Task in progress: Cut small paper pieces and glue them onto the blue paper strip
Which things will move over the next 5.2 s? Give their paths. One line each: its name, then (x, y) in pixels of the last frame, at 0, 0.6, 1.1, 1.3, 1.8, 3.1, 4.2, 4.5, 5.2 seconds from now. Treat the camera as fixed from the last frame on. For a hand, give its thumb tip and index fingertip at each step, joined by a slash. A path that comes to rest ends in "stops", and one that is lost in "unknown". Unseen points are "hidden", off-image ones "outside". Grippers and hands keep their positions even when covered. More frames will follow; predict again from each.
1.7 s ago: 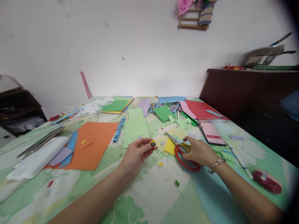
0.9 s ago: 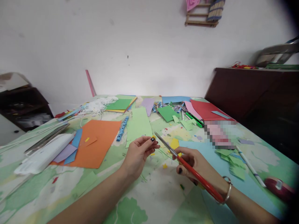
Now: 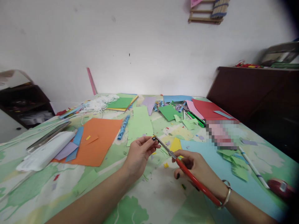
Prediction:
left hand: (156, 138)/(156, 140) (158, 141)/(154, 142) (156, 138)/(154, 134) (157, 139)/(155, 137) (156, 139)/(154, 137) (159, 142)/(157, 141) (156, 140)/(155, 139) (155, 140)/(153, 139) (159, 140)/(157, 139)
right hand: (172, 172)/(171, 163) (174, 166)/(178, 160) (176, 166)/(176, 160) (175, 166)/(175, 161) (171, 169)/(173, 157) (168, 172)/(173, 160) (168, 172)/(173, 158) (173, 163)/(176, 154) (170, 169)/(174, 154)

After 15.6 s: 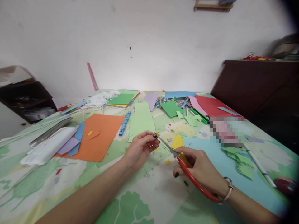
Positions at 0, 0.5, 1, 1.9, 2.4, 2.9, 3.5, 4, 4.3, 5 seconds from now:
scissors with red and yellow handles: (182, 162) (181, 163) (181, 162) (181, 162) (181, 162) (181, 162) (192, 142) (196, 144) stops
small yellow paper piece: (157, 135) (157, 135) (157, 135) (157, 135) (158, 135) (158, 135) (160, 141) (169, 154) (171, 157) (172, 161)
left hand: (156, 137)/(155, 136) (156, 138)/(155, 138) (156, 138)/(155, 137) (156, 137)/(155, 137) (157, 138)/(155, 138) (157, 138)/(154, 138) (160, 140)/(160, 141) (169, 154)/(169, 154) (171, 160)/(172, 159) (173, 162)/(175, 163)
right hand: (172, 171)/(175, 163) (173, 171)/(173, 163) (173, 170)/(172, 161) (174, 170)/(172, 162) (176, 170)/(174, 164) (174, 171)/(174, 164) (190, 146)/(190, 141) (183, 151)/(176, 144) (173, 160)/(167, 154) (172, 164)/(168, 159)

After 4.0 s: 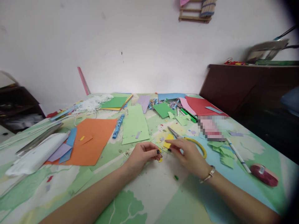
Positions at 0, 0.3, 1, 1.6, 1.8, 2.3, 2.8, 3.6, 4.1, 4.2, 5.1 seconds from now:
small yellow paper piece: (160, 151) (162, 154) (163, 158) (162, 158) (162, 157) (163, 156) (164, 155) (163, 153) (172, 142) (173, 141) (165, 149)
left hand: (159, 151)/(159, 151) (162, 157)/(162, 156) (163, 159)/(165, 160) (163, 159)/(165, 160) (163, 159)/(165, 159) (163, 158)/(165, 158) (165, 161)/(165, 161) (163, 155)/(164, 155) (154, 145)/(157, 143) (158, 143)/(159, 140) (162, 150)/(163, 149)
right hand: (173, 148)/(167, 142) (163, 157)/(158, 151) (163, 160)/(159, 156) (163, 159)/(158, 155) (164, 159)/(158, 154) (164, 157)/(159, 154) (165, 156)/(164, 156) (165, 155)/(164, 154) (174, 142)/(173, 142) (175, 142)/(174, 141) (169, 150)/(166, 145)

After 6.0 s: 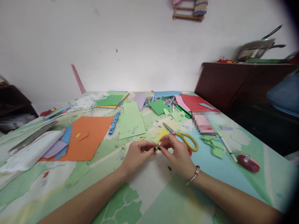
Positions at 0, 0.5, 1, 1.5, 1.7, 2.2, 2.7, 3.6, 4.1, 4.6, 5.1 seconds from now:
long light green paper sheet: (131, 120) (131, 120) (131, 120) (131, 120) (131, 120) (131, 120) (131, 120) (131, 120) (129, 119) (129, 118) (137, 116)
left hand: (156, 150)/(160, 147) (155, 152)/(159, 149) (153, 154)/(159, 151) (155, 152)/(156, 153) (154, 152)/(157, 152) (154, 150)/(157, 151) (149, 145)/(152, 145) (132, 134)/(129, 129) (132, 136)/(135, 128) (126, 135)/(129, 133) (128, 132)/(131, 128)
right hand: (161, 148)/(161, 142) (161, 148)/(158, 146) (161, 150)/(158, 151) (158, 150)/(157, 152) (159, 150)/(158, 152) (159, 149)/(158, 150) (163, 146)/(162, 147) (173, 137)/(172, 134) (177, 140)/(177, 131) (177, 140)/(181, 129) (180, 141)/(185, 129)

